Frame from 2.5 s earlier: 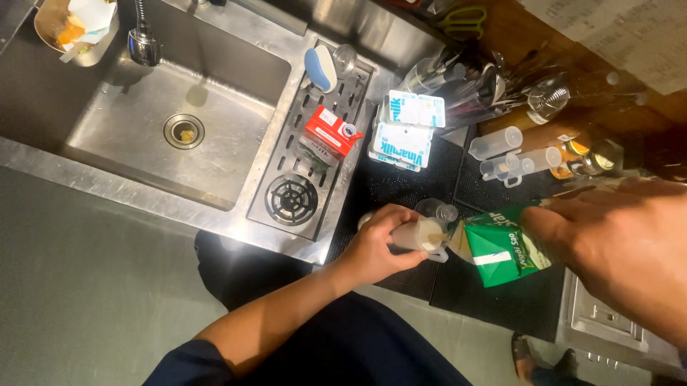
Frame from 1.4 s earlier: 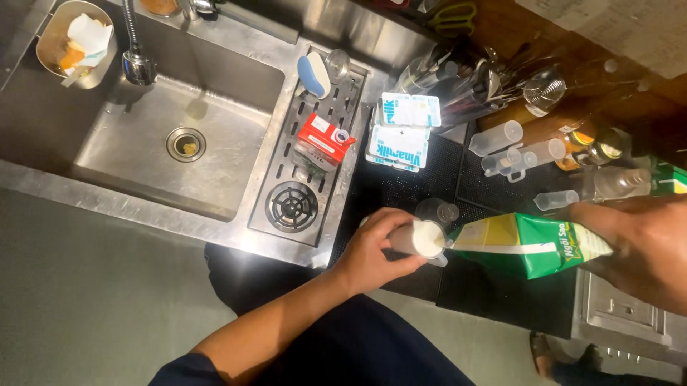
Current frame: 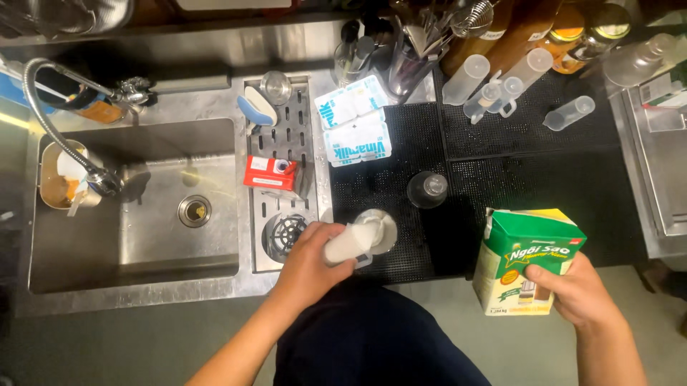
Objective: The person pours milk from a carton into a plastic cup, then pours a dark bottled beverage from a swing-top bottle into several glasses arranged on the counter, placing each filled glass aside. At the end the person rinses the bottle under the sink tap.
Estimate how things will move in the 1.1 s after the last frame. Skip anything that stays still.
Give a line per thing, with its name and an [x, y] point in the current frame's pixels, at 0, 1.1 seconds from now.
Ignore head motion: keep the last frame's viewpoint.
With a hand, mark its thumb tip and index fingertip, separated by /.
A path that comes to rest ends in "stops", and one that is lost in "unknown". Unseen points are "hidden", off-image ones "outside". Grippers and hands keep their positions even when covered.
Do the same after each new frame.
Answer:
green condensed milk carton: [526, 263] [501, 258]
small plastic measuring cup: [351, 242] [364, 229]
left hand: [352, 263]/[343, 231] [362, 261]/[347, 209]
right hand: [531, 270]/[525, 248] [506, 268]/[502, 250]

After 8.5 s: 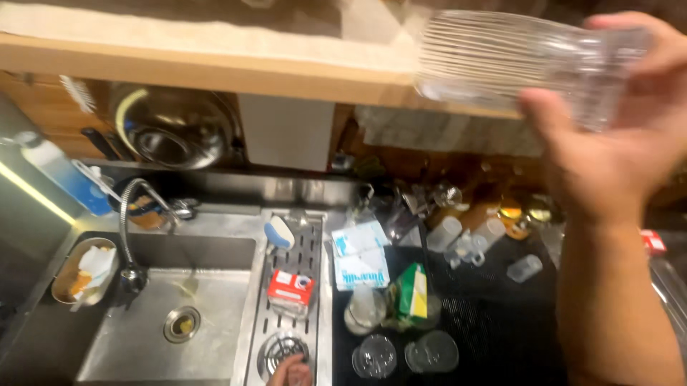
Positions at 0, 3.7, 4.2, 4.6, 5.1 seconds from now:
ribbed clear glass: [521, 66] [488, 350] stops
ribbed clear glass: hidden hidden hidden [582, 121] outside
right hand: [516, 99]/[591, 70] [504, 26]/[515, 11] unknown

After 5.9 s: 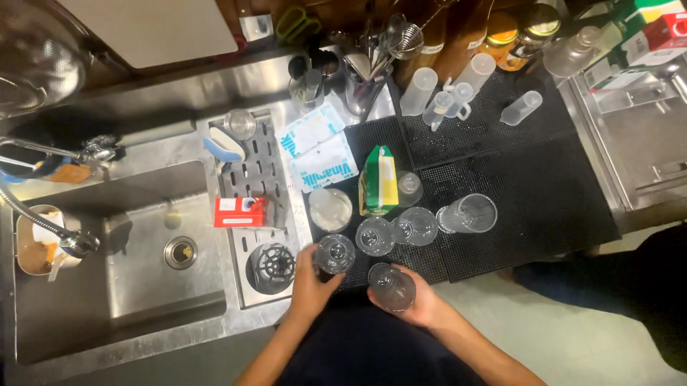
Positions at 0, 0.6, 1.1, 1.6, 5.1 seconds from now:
ribbed clear glass: [391, 287] [387, 283] [501, 254] [519, 202] [510, 192]
left hand: [342, 274]/[322, 244] [351, 286]/[333, 243] [343, 288]/[319, 246] [342, 288]/[318, 248] unknown
right hand: [395, 265]/[380, 273] [401, 279]/[405, 271] [520, 262]/[509, 262] [534, 207]/[520, 217] outside

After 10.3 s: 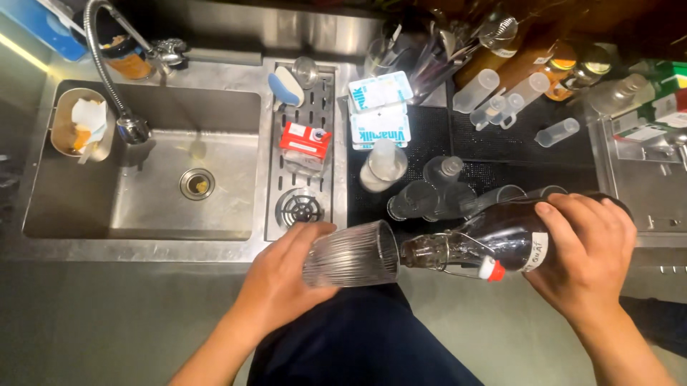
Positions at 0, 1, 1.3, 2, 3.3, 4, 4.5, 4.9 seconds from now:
ribbed clear glass: [352, 255] [334, 267] [333, 273] [325, 319] [306, 335] [320, 275] [319, 254] [342, 252]
dark swing-top bottle: [515, 236] [499, 246] [501, 246] [491, 248] [464, 249] [474, 255] [450, 261] [443, 274]
left hand: [333, 287]/[330, 221] [299, 286]/[320, 248] [304, 296]/[318, 245] [301, 330]/[343, 284] [314, 288]/[338, 344] [321, 302]/[323, 253] [319, 257]/[330, 257] [345, 284]/[341, 232]
right hand: [520, 244]/[542, 203] [502, 249]/[503, 220] [504, 246]/[505, 220] [492, 251]/[494, 225] [466, 253]/[466, 224] [478, 264]/[478, 231] [468, 272]/[459, 227] [450, 300]/[454, 242]

